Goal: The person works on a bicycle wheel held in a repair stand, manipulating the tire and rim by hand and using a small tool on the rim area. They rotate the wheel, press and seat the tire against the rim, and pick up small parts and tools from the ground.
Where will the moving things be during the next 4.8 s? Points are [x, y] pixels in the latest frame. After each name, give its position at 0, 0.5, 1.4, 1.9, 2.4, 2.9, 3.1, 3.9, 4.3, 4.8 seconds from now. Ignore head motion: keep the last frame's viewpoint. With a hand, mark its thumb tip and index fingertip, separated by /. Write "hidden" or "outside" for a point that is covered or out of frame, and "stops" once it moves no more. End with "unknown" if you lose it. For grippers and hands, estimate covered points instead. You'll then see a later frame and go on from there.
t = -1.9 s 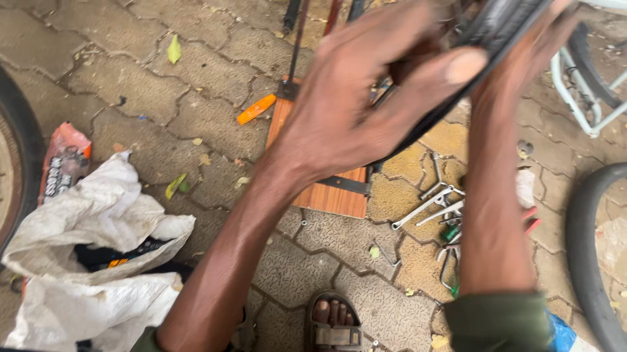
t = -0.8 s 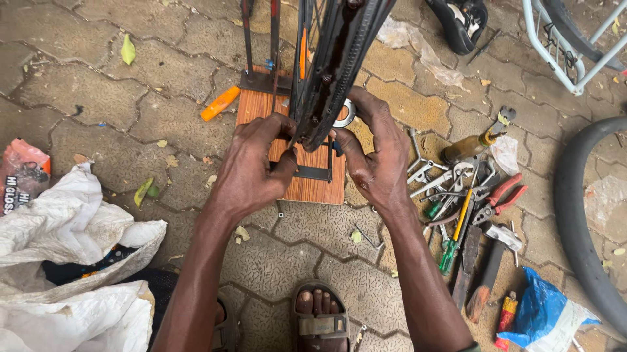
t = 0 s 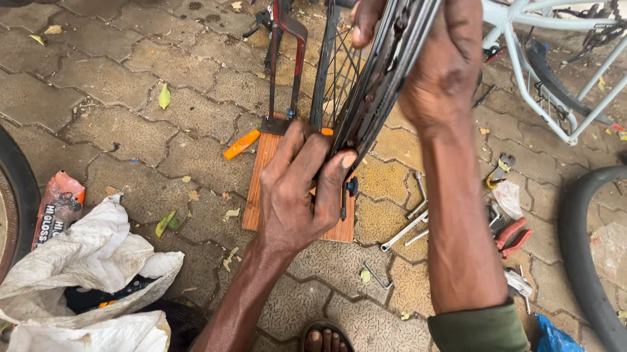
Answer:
black spoked bicycle wheel: [372, 68] [376, 59] [384, 39] [388, 22] [387, 28] [385, 40] [386, 39] [394, 20] [398, 9] [391, 18]
left hand: [347, 151]/[330, 158] [348, 152]/[334, 163] [358, 133]/[338, 151] [363, 125]/[338, 151] [355, 140]/[349, 134] [353, 148]/[352, 145] [354, 146]/[350, 144] [373, 105]/[348, 41] [365, 118]/[352, 43] [361, 121]/[350, 55]
right hand: [414, 3]/[385, 24] [392, 50]/outside outside outside outside outside outside [407, 5]/outside outside [384, 26]/outside

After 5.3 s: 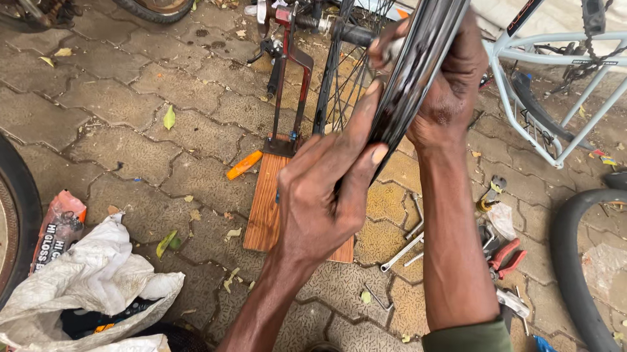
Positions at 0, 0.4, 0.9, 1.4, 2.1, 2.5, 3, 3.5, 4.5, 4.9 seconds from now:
black spoked bicycle wheel: [394, 68] [400, 57] [410, 47] [395, 51] [398, 63] [405, 53] [420, 9] [415, 12] [412, 43] [414, 48]
round silver spoke wrench: [395, 49] [403, 6] outside [407, 14] hidden hidden outside hidden hidden hidden
left hand: [374, 144]/[369, 92] [383, 119]/[386, 50] [390, 105]/[385, 45] [382, 124]/[377, 70] [384, 126]/[376, 67] [387, 112]/[381, 54] [387, 110]/[390, 47] [392, 94]/[388, 26] [400, 90]/[392, 39] [406, 82]/[401, 27]
right hand: [392, 45]/[408, 26] [411, 19]/outside [426, 3]/outside [403, 23]/outside [409, 13]/outside [421, 4]/outside outside outside [396, 67]/[390, 33] [426, 41]/[419, 13]

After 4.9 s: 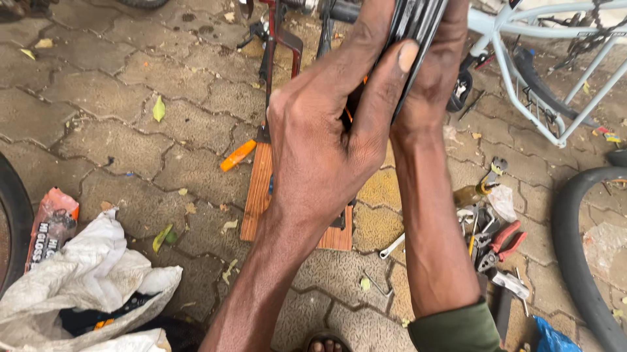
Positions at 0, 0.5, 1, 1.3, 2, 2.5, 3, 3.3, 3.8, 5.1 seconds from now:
black spoked bicycle wheel: [402, 24] [400, 15] [399, 29] [401, 18] [402, 18] [389, 27] [388, 35] [382, 45] [378, 67] [352, 116]
round silver spoke wrench: hidden outside hidden hidden hidden [381, 8] [385, 8] [386, 3] hidden hidden
left hand: [393, 62]/[385, 2] [395, 63]/[391, 34] [382, 82]/[366, 17] [391, 72]/[389, 38] [386, 69]/[377, 2] [359, 141]/[347, 76] [359, 139]/[352, 79] [359, 135]/[353, 74] [366, 143]/[355, 80] [354, 148]/[322, 140]
right hand: [416, 17]/outside [400, 16]/outside [396, 25]/[416, 15] [400, 12]/[426, 26] [386, 35]/outside [417, 11]/outside [371, 25]/outside [381, 15]/outside [404, 19]/outside [349, 234]/[347, 242]

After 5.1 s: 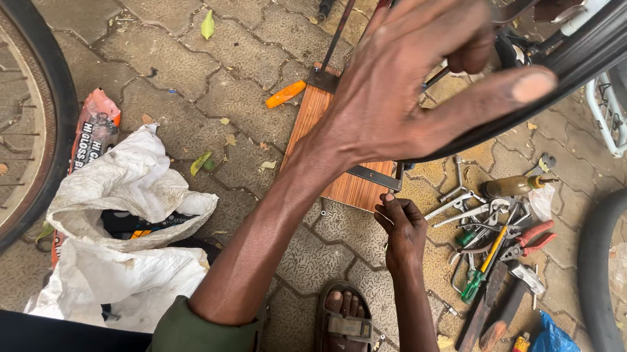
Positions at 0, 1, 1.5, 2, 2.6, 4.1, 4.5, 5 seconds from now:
black spoked bicycle wheel: [529, 59] [529, 53] [503, 57] [513, 68] [522, 54] [481, 40] outside outside
round silver spoke wrench: hidden hidden hidden hidden hidden [462, 123] outside outside
left hand: [532, 96]/[458, 85] [546, 107]/[459, 91] [498, 124]/[443, 129] [620, 21]/[532, 23] [576, 58]/[552, 55] [361, 164]/[372, 145] [433, 138]/[428, 100] [456, 120]/[457, 101]
right hand: [390, 198]/[386, 205] [378, 206]/[374, 214] [374, 210]/[372, 217] [374, 209]/[371, 216] [377, 211]/[374, 218] [440, 143]/[467, 102] outside outside

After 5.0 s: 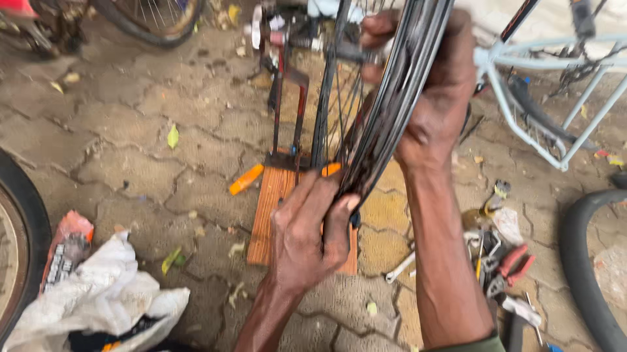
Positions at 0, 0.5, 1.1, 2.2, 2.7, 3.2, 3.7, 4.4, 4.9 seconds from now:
black spoked bicycle wheel: [377, 88] [380, 89] [383, 78] [380, 87] [384, 88] [385, 83] [383, 88] [389, 81] [387, 74]
round silver spoke wrench: [384, 52] [389, 35] [374, 50] [384, 58] [389, 33] [385, 61] hidden hidden [396, 22]
left hand: [347, 192]/[346, 177] [352, 190]/[349, 171] [364, 170]/[354, 146] [366, 171]/[356, 155] [368, 178]/[344, 134] [362, 176]/[355, 125] [359, 174]/[356, 123] [367, 151]/[360, 99] [372, 142]/[365, 85]
right hand: [365, 68]/[411, 26] [383, 46]/[402, 32] [377, 96]/[387, 49] [384, 47]/[382, 38] [405, 88]/[409, 40] [401, 89]/[399, 65] [391, 100]/[398, 42] [402, 38]/[420, 9] [423, 43]/[421, 41]

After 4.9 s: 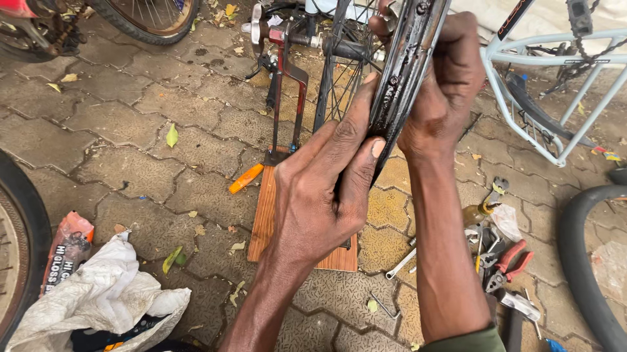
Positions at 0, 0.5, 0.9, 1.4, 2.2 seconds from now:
black spoked bicycle wheel: [385, 68] [395, 56] [395, 67] [394, 65] [382, 81]
round silver spoke wrench: [394, 14] [380, 31] [385, 24] [373, 42] hidden
left hand: [370, 139]/[362, 79] [383, 117]/[371, 50] [385, 119]/[375, 64] [381, 122]/[376, 60] [361, 168]/[356, 133]
right hand: [422, 35]/[420, 34] [382, 59]/[387, 25] [385, 70]/[395, 29] [388, 71]/[383, 42] [408, 38]/[388, 25]

